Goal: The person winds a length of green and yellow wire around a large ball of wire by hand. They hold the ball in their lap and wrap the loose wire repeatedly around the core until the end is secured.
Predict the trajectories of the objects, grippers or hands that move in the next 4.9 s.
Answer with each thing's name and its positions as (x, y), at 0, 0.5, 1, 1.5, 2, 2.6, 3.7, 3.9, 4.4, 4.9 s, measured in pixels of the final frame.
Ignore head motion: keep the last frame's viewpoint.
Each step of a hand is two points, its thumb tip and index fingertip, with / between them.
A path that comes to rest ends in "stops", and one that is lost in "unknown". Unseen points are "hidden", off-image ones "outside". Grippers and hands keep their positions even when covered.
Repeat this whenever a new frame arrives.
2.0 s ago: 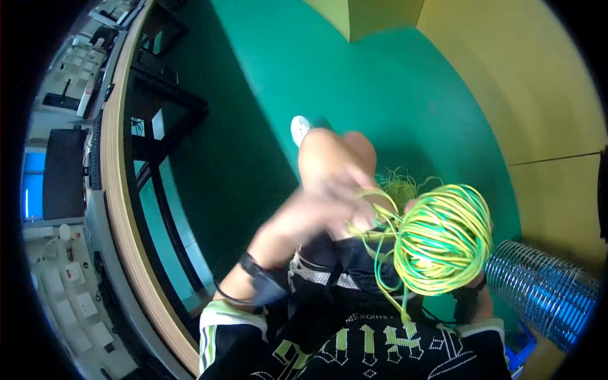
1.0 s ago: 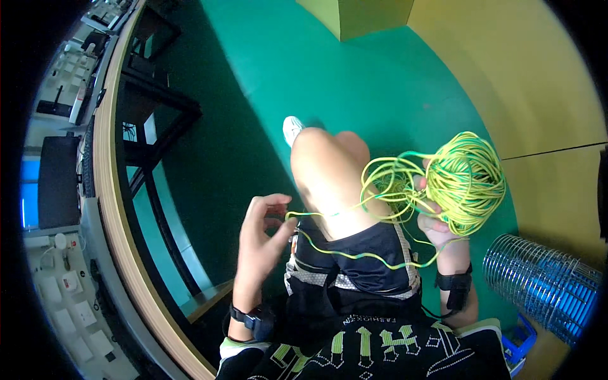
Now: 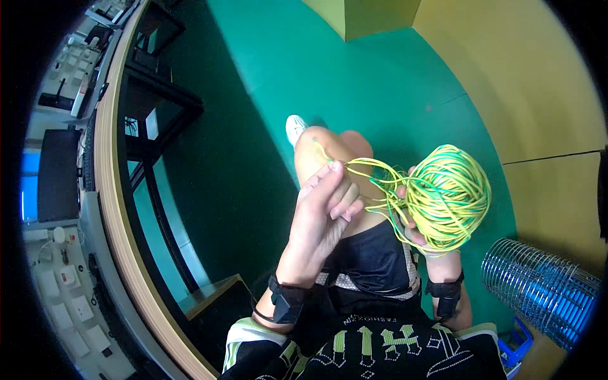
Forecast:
ball of green and yellow wire: (447, 198) (447, 206) (491, 197) (480, 191) (419, 206) (363, 219) (346, 216) (327, 205) (178, 204) (148, 244)
loose length of green and yellow wire: (380, 190) (374, 196) (341, 195) (349, 201) (348, 204) (316, 206) (384, 211) (390, 215) (371, 200) (355, 204)
left hand: (339, 166)/(346, 168) (323, 184)/(337, 172) (248, 189)/(260, 184) (288, 191)/(287, 181) (342, 233)/(336, 216) (357, 271)/(345, 185) (341, 260)/(351, 178) (304, 236)/(301, 166) (147, 233)/(172, 178) (132, 270)/(152, 189)
right hand: (455, 181)/(413, 170) (447, 189)/(417, 171) (498, 188)/(463, 156) (485, 179)/(449, 149) (446, 190)/(415, 176) (367, 251)/(379, 178) (379, 232)/(370, 160) (424, 198)/(385, 164) (484, 171)/(444, 160) (390, 201)/(378, 201)

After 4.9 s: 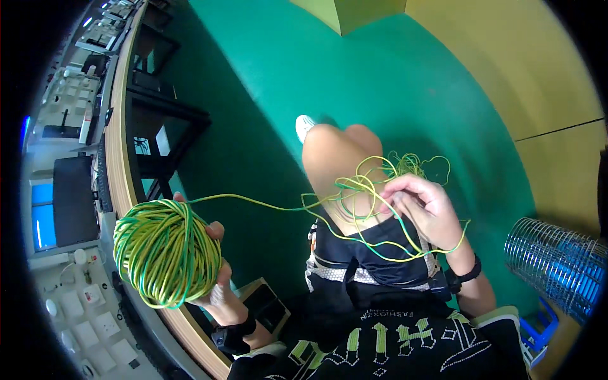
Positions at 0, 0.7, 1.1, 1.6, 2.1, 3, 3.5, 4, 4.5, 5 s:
ball of green and yellow wire: (167, 253) (226, 270) (260, 261) (251, 244) (194, 254) (264, 239) (240, 237) (268, 231) (358, 233) (430, 198)
loose length of green and yellow wire: (366, 197) (365, 199) (362, 186) (350, 195) (352, 186) (363, 194) (350, 202) (369, 201) (397, 273) (434, 273)
left hand: (153, 278)/(166, 201) (183, 297)/(221, 212) (208, 275)/(240, 217) (196, 280)/(222, 203) (165, 286)/(182, 205) (206, 273)/(242, 201) (200, 258)/(232, 200) (241, 274)/(232, 202) (369, 281)/(339, 179) (444, 243)/(393, 100)
right hand: (400, 190)/(388, 191) (371, 192)/(378, 188) (382, 167)/(381, 169) (357, 182)/(357, 188) (379, 179)/(373, 169) (332, 221)/(338, 214) (347, 203)/(376, 205) (361, 214)/(374, 215) (375, 284)/(351, 184) (422, 258)/(438, 143)

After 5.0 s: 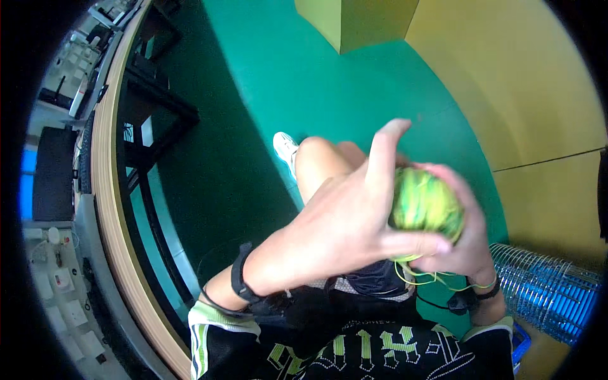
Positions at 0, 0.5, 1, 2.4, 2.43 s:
ball of green and yellow wire: (423, 209) (511, 193) (530, 161) (530, 165) (551, 175)
loose length of green and yellow wire: (423, 275) (429, 206) (392, 220) (382, 211) (409, 202)
left hand: (435, 247)/(401, 124) (427, 211)/(430, 191) (361, 252)/(364, 244) (384, 235)/(379, 170) (393, 236)/(392, 168)
right hand: (412, 263)/(431, 165) (533, 237)/(534, 153) (560, 200)/(535, 140) (567, 169)/(520, 89) (569, 176)/(529, 93)

